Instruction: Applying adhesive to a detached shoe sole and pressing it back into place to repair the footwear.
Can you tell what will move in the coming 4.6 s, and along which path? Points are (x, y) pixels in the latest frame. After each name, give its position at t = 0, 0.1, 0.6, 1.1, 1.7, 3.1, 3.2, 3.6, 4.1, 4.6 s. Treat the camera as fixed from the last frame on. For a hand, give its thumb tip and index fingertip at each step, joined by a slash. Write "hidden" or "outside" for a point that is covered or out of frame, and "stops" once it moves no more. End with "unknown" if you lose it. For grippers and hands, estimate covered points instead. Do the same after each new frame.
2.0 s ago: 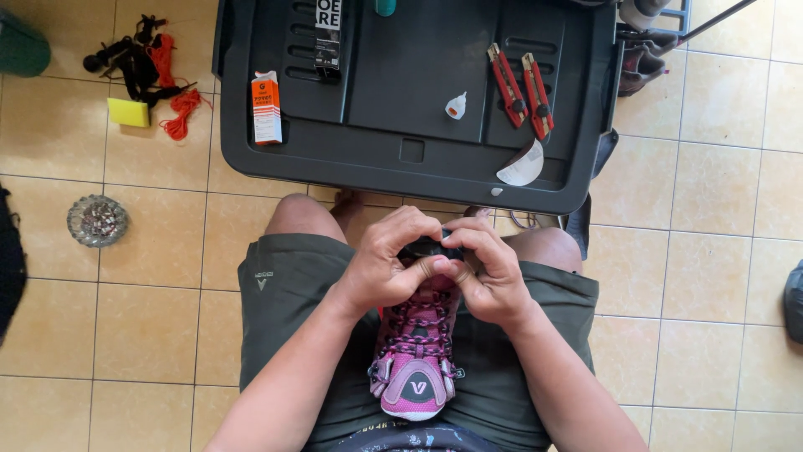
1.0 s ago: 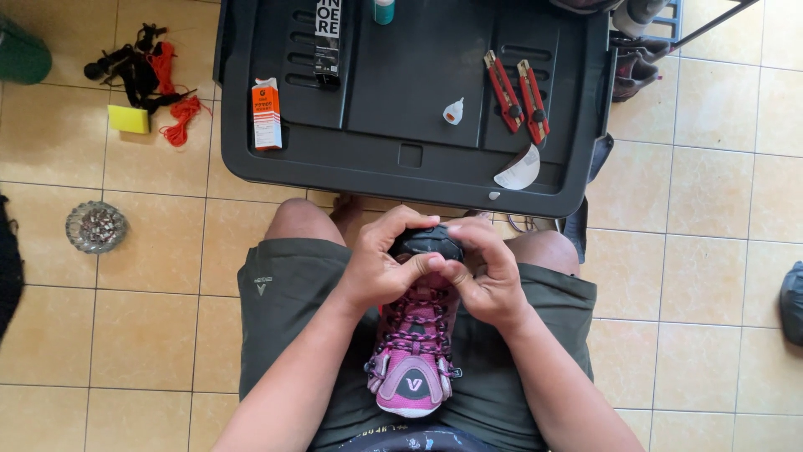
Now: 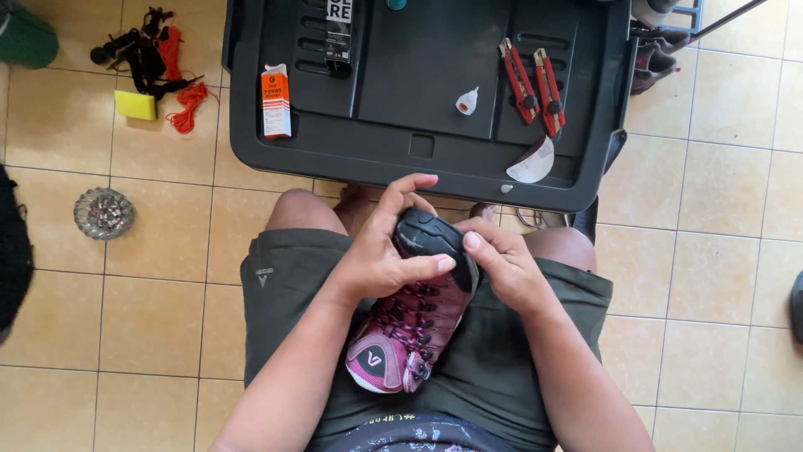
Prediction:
pink hiking shoe with black toe cap: (413, 309) (413, 309) (418, 312) (445, 315) (454, 331) (426, 319) stops
left hand: (443, 266)/(429, 177) (446, 269)/(431, 177) (448, 279)/(432, 179) (475, 269)/(452, 201) (485, 267)/(463, 230) (448, 256)/(418, 182) (449, 258)/(418, 184) (461, 265)/(415, 180) (457, 265)/(414, 182) (446, 259)/(412, 187)
right hand: (467, 233)/(440, 236) (462, 237)/(447, 246) (466, 239)/(460, 250) (498, 274)/(495, 201) (499, 271)/(496, 226) (483, 274)/(463, 238) (492, 259)/(469, 231) (485, 243)/(473, 240) (491, 248)/(475, 240) (501, 239)/(472, 231)

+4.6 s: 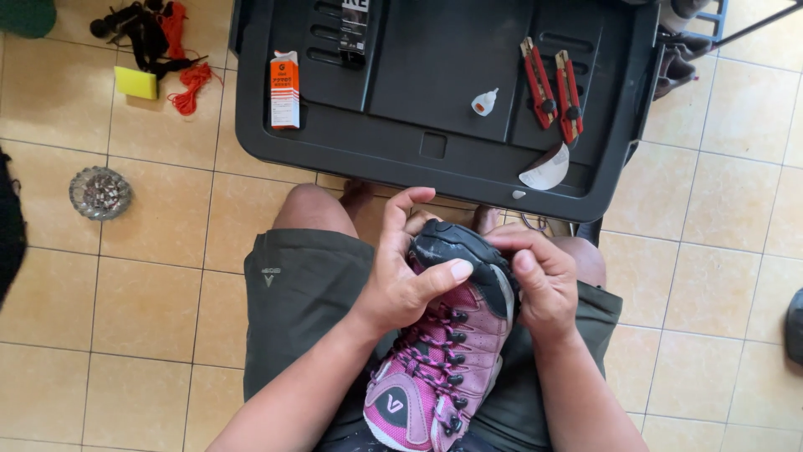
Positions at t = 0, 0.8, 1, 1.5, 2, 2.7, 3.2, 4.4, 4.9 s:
pink hiking shoe with black toe cap: (444, 336) (418, 309) (420, 309) (421, 303) (444, 334) (456, 353) (462, 356) stops
small translucent white glue bottle: (484, 103) (484, 103) (484, 103) (490, 104) (541, 193) (553, 286) (553, 285) (561, 306) (559, 310)
left hand: (465, 272)/(432, 193) (428, 215)/(414, 204) (429, 222)/(405, 192) (430, 223)/(405, 188) (464, 264)/(421, 205) (485, 282)/(437, 224) (493, 285)/(437, 226) (492, 289)/(436, 227) (491, 291)/(435, 228)
right hand: (523, 254)/(491, 242) (487, 135)/(523, 114) (475, 128)/(515, 104) (481, 114)/(496, 110) (551, 211)/(560, 185) (557, 292)/(568, 269) (560, 291)/(569, 271) (567, 306)/(579, 294) (563, 313)/(576, 298)

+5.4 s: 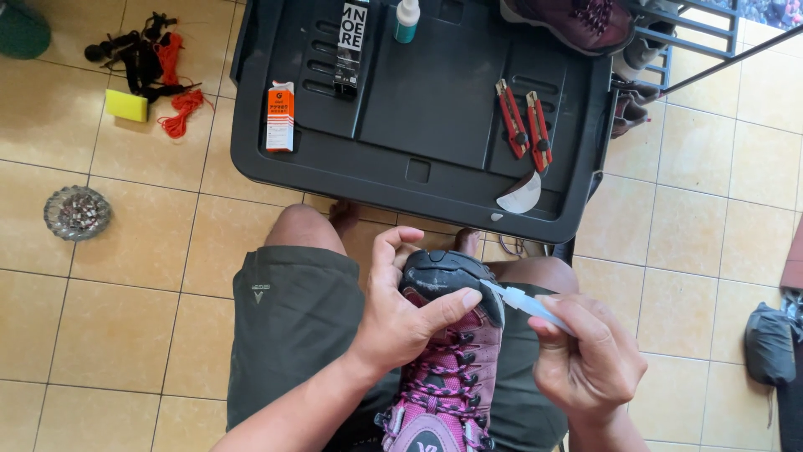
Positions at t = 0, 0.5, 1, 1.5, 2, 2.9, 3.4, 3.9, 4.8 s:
pink hiking shoe with black toe cap: (445, 362) (446, 365) (445, 365) (443, 366) (427, 349) (409, 312) (411, 325) (428, 364) (424, 386)
small translucent white glue bottle: (536, 308) (533, 306) (530, 306) (528, 308) (548, 213) (465, 152) stops
left hand: (472, 298)/(421, 241) (473, 302)/(421, 242) (470, 303)/(419, 242) (470, 305)/(417, 243) (443, 309)/(415, 227) (432, 245)/(414, 207) (435, 268)/(414, 221) (456, 327)/(437, 258) (461, 354)/(441, 269)
right hand: (539, 314)/(550, 303) (538, 311)/(548, 300) (539, 308)/(547, 300) (534, 316)/(546, 303) (541, 233)/(552, 208) (453, 156)/(471, 151) (504, 167)/(518, 147) (480, 293)/(481, 283) (471, 318)/(482, 316)

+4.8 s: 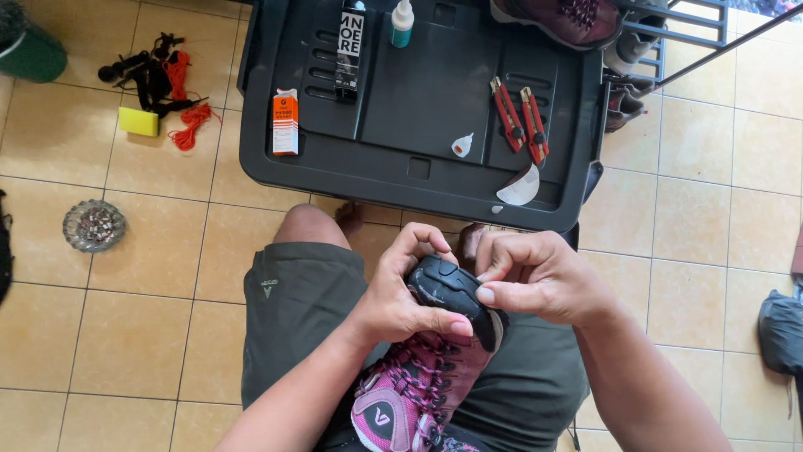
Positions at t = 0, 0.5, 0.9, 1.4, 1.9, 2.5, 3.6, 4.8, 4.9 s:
pink hiking shoe with black toe cap: (430, 359) (432, 359) (432, 359) (433, 359) (433, 361) (432, 361) (433, 359) (437, 348) (440, 338)
left hand: (464, 328)/(443, 251) (463, 328)/(440, 249) (464, 328)/(442, 248) (465, 329)/(440, 247) (465, 331)/(441, 248) (466, 331)/(441, 248) (466, 327)/(441, 247) (476, 306)/(455, 226) (475, 286)/(448, 217)
right hand: (472, 294)/(483, 291) (472, 295)/(482, 291) (472, 294)/(482, 290) (474, 296)/(483, 291) (474, 296)/(484, 291) (472, 296)/(483, 290) (477, 293)/(487, 287) (489, 266)/(489, 262) (508, 239)/(486, 235)

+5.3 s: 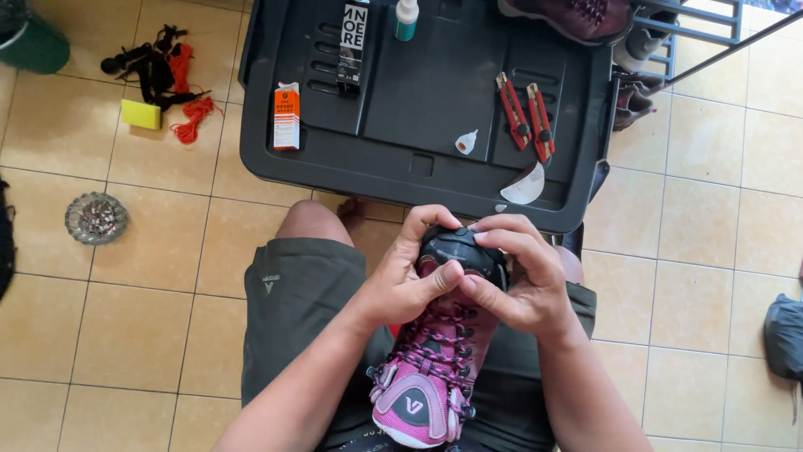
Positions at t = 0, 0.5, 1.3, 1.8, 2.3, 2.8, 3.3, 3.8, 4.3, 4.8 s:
pink hiking shoe with black toe cap: (437, 338) (438, 344) (443, 350) (443, 351) (443, 350) (444, 351) (448, 348) (447, 322) stops
left hand: (459, 266)/(453, 224) (471, 277)/(468, 241) (479, 279)/(477, 249) (479, 276)/(474, 252) (479, 276)/(472, 251) (480, 279)/(472, 250) (486, 283)/(472, 240) (473, 244)/(433, 205) (481, 255)/(438, 203) (486, 260)/(450, 206)
right hand: (462, 283)/(480, 236) (464, 278)/(476, 251) (469, 280)/(476, 257) (469, 280)/(473, 257) (468, 282)/(472, 257) (470, 284)/(477, 254) (472, 286)/(492, 253) (493, 238)/(484, 205) (490, 229)/(481, 190) (494, 227)/(481, 205)

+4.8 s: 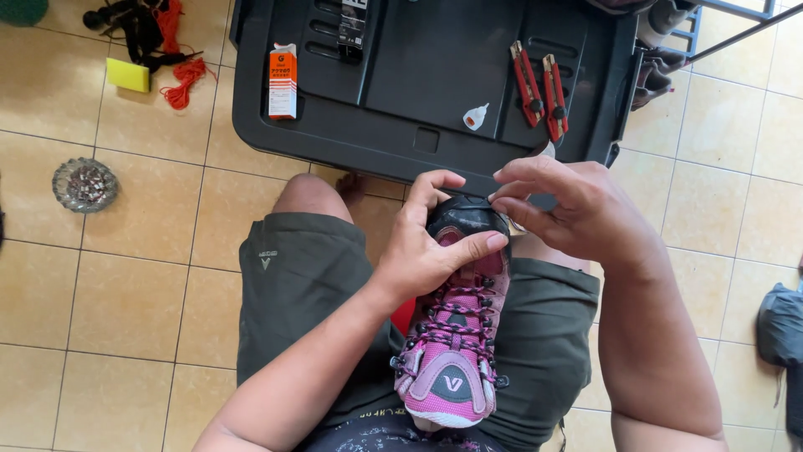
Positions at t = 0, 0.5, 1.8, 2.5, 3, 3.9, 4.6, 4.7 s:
pink hiking shoe with black toe cap: (455, 313) (458, 313) (456, 280) (497, 294) (492, 298) stops
small translucent white glue bottle: (474, 117) (474, 117) (506, 114) (585, 261) stops
left hand: (498, 243)/(460, 183) (498, 242)/(482, 195) (479, 219)/(461, 178) (546, 263)/(525, 217) (545, 265)/(524, 221) (547, 269)/(525, 223) (542, 268)/(521, 220) (539, 266)/(517, 218)
right hand: (507, 208)/(496, 183) (504, 202)/(497, 174) (487, 124)/(504, 120) (592, 271)/(594, 252) (596, 264)/(596, 252) (597, 262)/(600, 250) stops

